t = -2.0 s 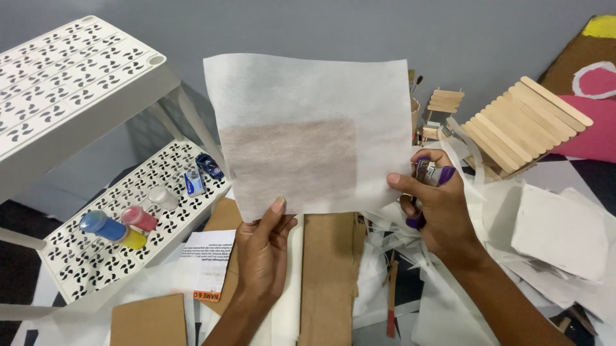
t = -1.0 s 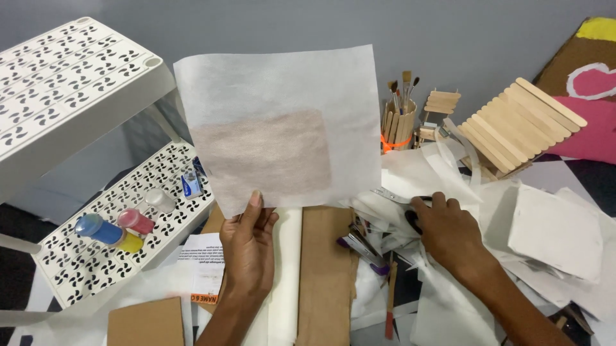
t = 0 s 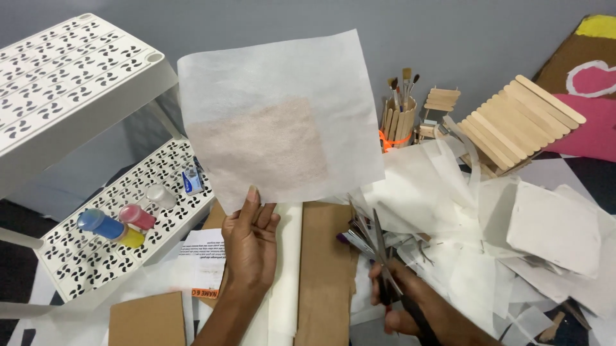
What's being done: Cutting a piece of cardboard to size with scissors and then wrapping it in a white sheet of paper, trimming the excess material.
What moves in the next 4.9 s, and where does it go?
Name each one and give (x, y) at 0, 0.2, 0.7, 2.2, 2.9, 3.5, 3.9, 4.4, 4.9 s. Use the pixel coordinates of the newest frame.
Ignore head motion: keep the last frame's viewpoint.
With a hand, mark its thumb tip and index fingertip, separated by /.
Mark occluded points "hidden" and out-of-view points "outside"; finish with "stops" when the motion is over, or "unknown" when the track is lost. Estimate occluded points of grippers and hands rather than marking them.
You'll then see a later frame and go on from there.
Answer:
white sheet with cardboard piece: (283, 121) (287, 123) (295, 133) (308, 143) (327, 152) (327, 158) (340, 165) (337, 166) (344, 175)
black-handled scissors: (387, 269) (384, 266) (381, 247) (380, 229) (390, 214) (394, 207) (401, 203) (403, 199) (417, 190)
left hand: (253, 193)/(253, 198) (259, 195)/(253, 202) (266, 199)/(261, 204) (279, 203)/(276, 207) (291, 206)/(289, 220) (295, 207)/(284, 241) (303, 209)/(285, 243) (305, 210)/(294, 236) (311, 211)/(291, 245)
right hand: (383, 320)/(370, 284) (366, 291)/(357, 257) (363, 270)/(360, 245) (362, 247)/(365, 242) (373, 232)/(371, 222) (386, 230)/(382, 223) (389, 213)/(390, 229) (388, 208)/(395, 230) (406, 197)/(405, 218)

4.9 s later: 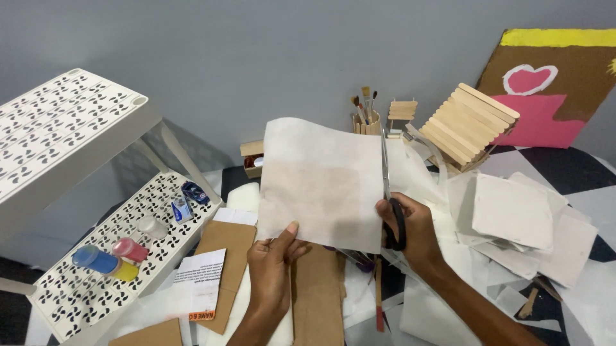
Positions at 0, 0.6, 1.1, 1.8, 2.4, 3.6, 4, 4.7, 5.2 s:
white sheet with cardboard piece: (321, 186) (323, 178) (315, 177) (262, 165) (277, 169) (296, 181) (304, 185) (319, 198) (326, 201)
black-handled scissors: (388, 192) (398, 188) (381, 206) (383, 240) (370, 233) (368, 224) (370, 222) (378, 207) (382, 196)
left hand: (295, 223)/(280, 257) (287, 218)/(289, 225) (303, 229)/(305, 212) (260, 215)/(260, 196) (270, 217)/(269, 198) (286, 223)/(289, 208) (291, 225)/(294, 212) (305, 232)/(309, 221) (309, 234)/(313, 221)
right hand: (378, 200)/(382, 220) (363, 205)/(368, 195) (343, 216)/(345, 187) (375, 269)/(366, 247) (360, 264)/(357, 240) (361, 251)/(359, 236) (362, 246)/(360, 234) (371, 221)/(368, 226) (374, 208)/(373, 217)

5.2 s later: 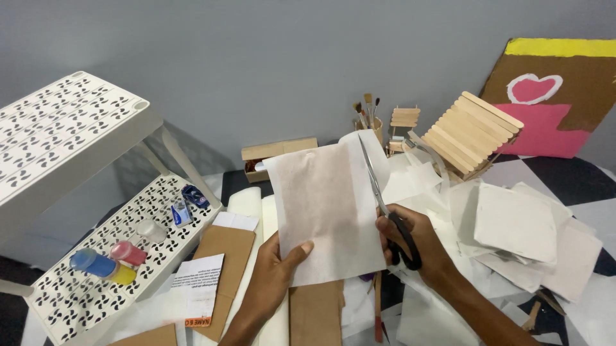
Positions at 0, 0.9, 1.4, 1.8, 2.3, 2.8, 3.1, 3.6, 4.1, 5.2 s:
white sheet with cardboard piece: (327, 210) (328, 214) (288, 189) (284, 187) (281, 186) (295, 181) (298, 179) (311, 183) (286, 179) (290, 181)
black-handled scissors: (384, 206) (395, 204) (380, 201) (381, 220) (373, 227) stops
purple stapler: (367, 277) (367, 277) (367, 277) (367, 277) (367, 277) (367, 277) (367, 277) (367, 277) (331, 251) (325, 244)
left hand: (310, 243)/(314, 229) (310, 245)/(315, 231) (288, 227)/(286, 210) (290, 229)/(289, 211) (293, 231)/(293, 216) (309, 237)/(313, 225) (307, 235)/(303, 215) (315, 239)/(309, 219) (300, 234)/(293, 217) (305, 237)/(304, 226)
right hand: (376, 218)/(375, 226) (382, 211)/(383, 225) (382, 222)/(385, 215) (383, 239)/(391, 229) (322, 233)/(316, 237) (327, 221)/(322, 221) (332, 220)/(325, 219) (338, 229)/(335, 228) (334, 265)/(343, 247) (339, 248)/(335, 237)

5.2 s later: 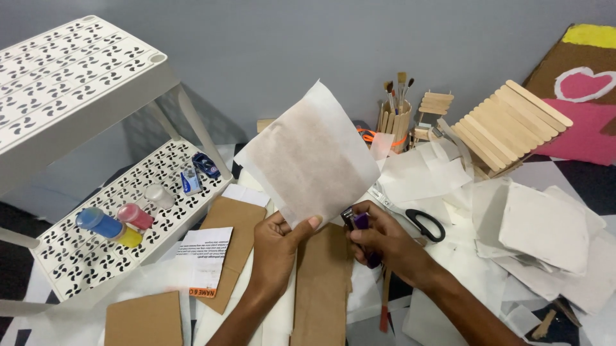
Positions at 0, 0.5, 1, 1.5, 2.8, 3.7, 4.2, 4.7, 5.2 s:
white sheet with cardboard piece: (308, 158) (317, 162) (324, 166) (326, 168) (334, 144) (337, 149) (336, 145) (343, 148) (355, 148)
purple stapler: (361, 233) (363, 233) (367, 236) (367, 243) (409, 209) (387, 202) (368, 223) (372, 227) (375, 232)
left hand: (320, 219)/(318, 206) (324, 224)/(324, 210) (329, 226)/(331, 220) (330, 228)/(332, 226) (352, 202)/(355, 197) (350, 200)/(357, 203) (347, 198)/(352, 204) (351, 200)/(356, 206) (355, 204)/(359, 210)
right hand: (353, 233)/(349, 222) (359, 219)/(342, 222) (355, 219)/(354, 236) (352, 220)/(358, 239) (381, 198)/(392, 181) (368, 206)/(386, 187) (375, 199)/(362, 215) (369, 205)/(367, 215) (369, 208)/(367, 219)

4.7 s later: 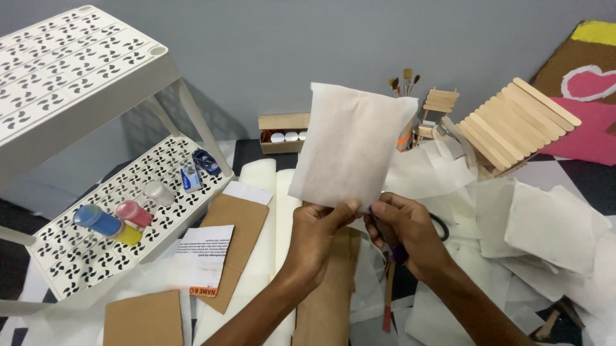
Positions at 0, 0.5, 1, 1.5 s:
white sheet with cardboard piece: (348, 146) (360, 146) (363, 141) (383, 151)
purple stapler: (386, 232) (389, 236) (426, 203) (429, 206)
left hand: (357, 200)/(361, 206) (360, 204)/(364, 210) (354, 193)/(349, 180) (361, 197)/(359, 180)
right hand: (374, 205)/(371, 214) (374, 207)/(371, 219) (398, 187)/(411, 175) (397, 193)/(416, 180)

